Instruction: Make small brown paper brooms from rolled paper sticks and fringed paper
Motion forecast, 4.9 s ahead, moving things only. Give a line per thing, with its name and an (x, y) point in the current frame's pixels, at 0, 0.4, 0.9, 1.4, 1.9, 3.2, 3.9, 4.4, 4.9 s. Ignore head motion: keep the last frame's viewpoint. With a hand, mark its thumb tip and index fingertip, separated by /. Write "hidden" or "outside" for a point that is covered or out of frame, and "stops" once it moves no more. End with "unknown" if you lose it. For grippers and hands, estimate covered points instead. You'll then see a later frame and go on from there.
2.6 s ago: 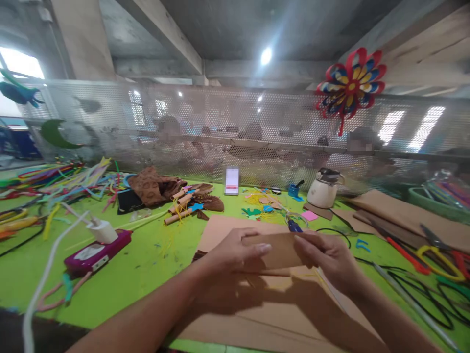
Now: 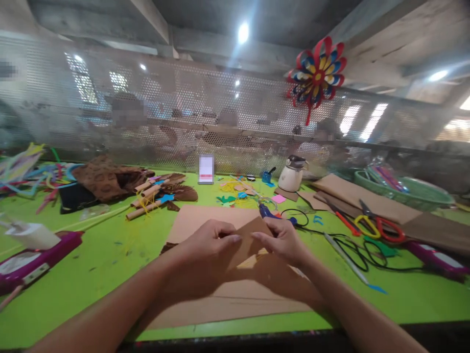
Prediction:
brown paper strip: (246, 245) (235, 259) (237, 280) (241, 280) (246, 273) (244, 270) (250, 285) (255, 290) (259, 298)
orange utility knife: (344, 220) (344, 220) (344, 220) (336, 238) (324, 270) (330, 280) (316, 291) (313, 304) (322, 321)
left hand: (243, 240)/(235, 253) (240, 243)/(231, 250) (244, 265)/(239, 275) (247, 268)/(245, 276) (244, 262)/(244, 266) (241, 258)/(241, 258) (253, 269)/(250, 275) (261, 283)/(262, 287) unknown
right hand: (252, 237)/(263, 245) (286, 201)/(282, 204) (343, 208)/(344, 205) unknown

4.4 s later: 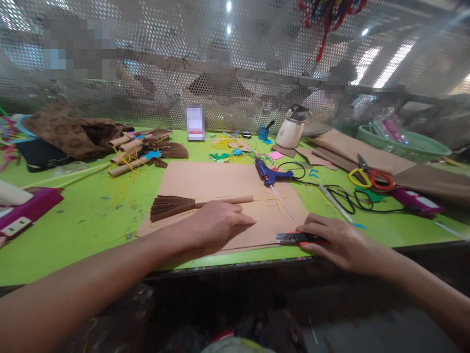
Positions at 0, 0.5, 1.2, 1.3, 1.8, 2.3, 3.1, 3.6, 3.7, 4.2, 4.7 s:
brown paper strip: (246, 232) (249, 238) (253, 246) (253, 244) (251, 245) (254, 240) (254, 236) (254, 234) (254, 235) (249, 240) (249, 242)
orange utility knife: (303, 238) (308, 249) (319, 284) (315, 279) (301, 274) (297, 268) (282, 265) (279, 269) (279, 269) (282, 272) (271, 280)
right hand: (308, 245)/(296, 237) (318, 261)/(301, 243) (335, 296)/(311, 268) (331, 294)/(308, 266) (312, 285)/(295, 262) (303, 274)/(287, 252) (291, 270)/(275, 253) (291, 276)/(275, 260) (290, 275)/(275, 259) (291, 277)/(278, 255) (280, 281)/(265, 261)

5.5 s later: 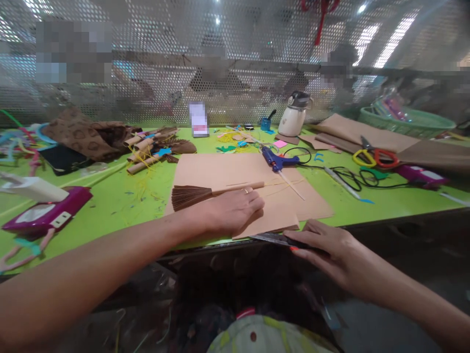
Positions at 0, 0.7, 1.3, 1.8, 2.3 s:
brown paper strip: (266, 218) (264, 217) (265, 220) (257, 214) (261, 207)
orange utility knife: (288, 242) (280, 243) (284, 259) (321, 156) hidden
left hand: (263, 214)/(255, 217) (263, 213)/(256, 217) (261, 211)/(255, 217) (250, 196)/(255, 195) (249, 192)/(259, 186)
right hand: (299, 249)/(282, 237) (290, 251)/(275, 240) (299, 270)/(279, 252) (317, 161)/(318, 156) (298, 168)/(292, 168)

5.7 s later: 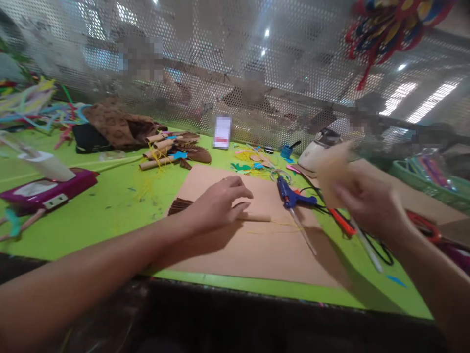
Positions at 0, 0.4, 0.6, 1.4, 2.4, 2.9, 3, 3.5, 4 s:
brown paper strip: (334, 172) (286, 217) (276, 208) (201, 229) (178, 244) (222, 238) (226, 245) (192, 217) (230, 215)
brown paper broom: (217, 213) (222, 214) (216, 214) (224, 208) (231, 184) (229, 182) (226, 183) (225, 185) (233, 186)
left hand: (249, 207)/(252, 205) (235, 228)/(238, 215) (213, 223)/(216, 217) (216, 208)/(220, 211) (233, 189)/(235, 189) (235, 189)/(236, 186) (229, 191)/(230, 188) (229, 191)/(231, 189) (233, 191)/(235, 190)
right hand: (321, 197)/(321, 199) (298, 226)/(289, 217) (283, 227)/(272, 217) (221, 263)/(216, 263) (211, 269)/(203, 267) (249, 275)/(227, 254) (254, 283)/(231, 259) (203, 251)/(197, 248) (247, 238)/(240, 234)

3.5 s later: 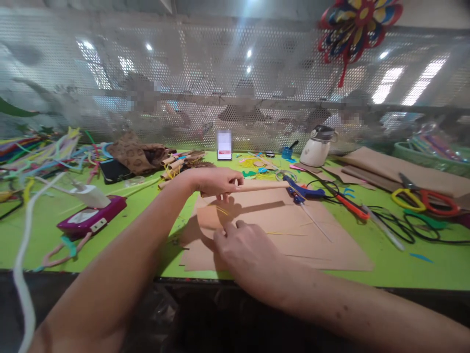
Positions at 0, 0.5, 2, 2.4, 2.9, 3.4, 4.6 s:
brown paper strip: (213, 220) (245, 215) (269, 240) (269, 240) (269, 240) (269, 240) (272, 234)
brown paper broom: (236, 188) (244, 188) (248, 200) (248, 207) (250, 215) (250, 228) (252, 228)
yellow string: (270, 233) (270, 233) (257, 224) (271, 220) (302, 226) (313, 228) (312, 227)
left hand: (241, 193)/(242, 192) (245, 192)/(246, 192) (252, 205)/(249, 206) (249, 211)/(247, 210) (249, 218)/(248, 220) (250, 229)/(246, 236) (252, 229)/(247, 237)
right hand: (227, 249)/(222, 247) (265, 234)/(258, 232) (284, 217)/(285, 222) (306, 218)/(306, 223) (314, 217)/(315, 226) (326, 227)/(328, 233) (273, 203)/(270, 206)

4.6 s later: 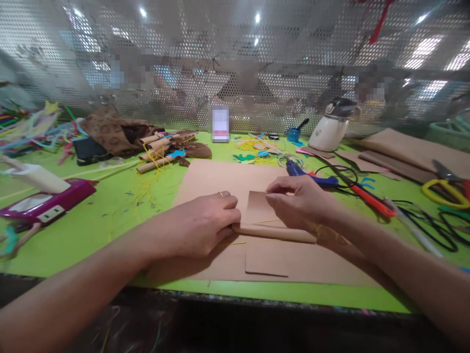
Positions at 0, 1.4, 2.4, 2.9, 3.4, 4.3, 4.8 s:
brown paper strip: (265, 235) (255, 218) (256, 213) (265, 215) (262, 206) (257, 204) (255, 202)
left hand: (239, 229)/(232, 238) (229, 230)/(223, 243) (231, 232)/(227, 239) (259, 224)/(253, 227) (262, 231)/(256, 236) (265, 231)/(262, 239) (264, 233)/(265, 234)
right hand: (270, 195)/(267, 198) (276, 240)/(281, 254) (266, 215)/(274, 224) (268, 215)/(273, 222) (282, 194)/(289, 205) (271, 232)/(279, 242) (267, 230)/(270, 239)

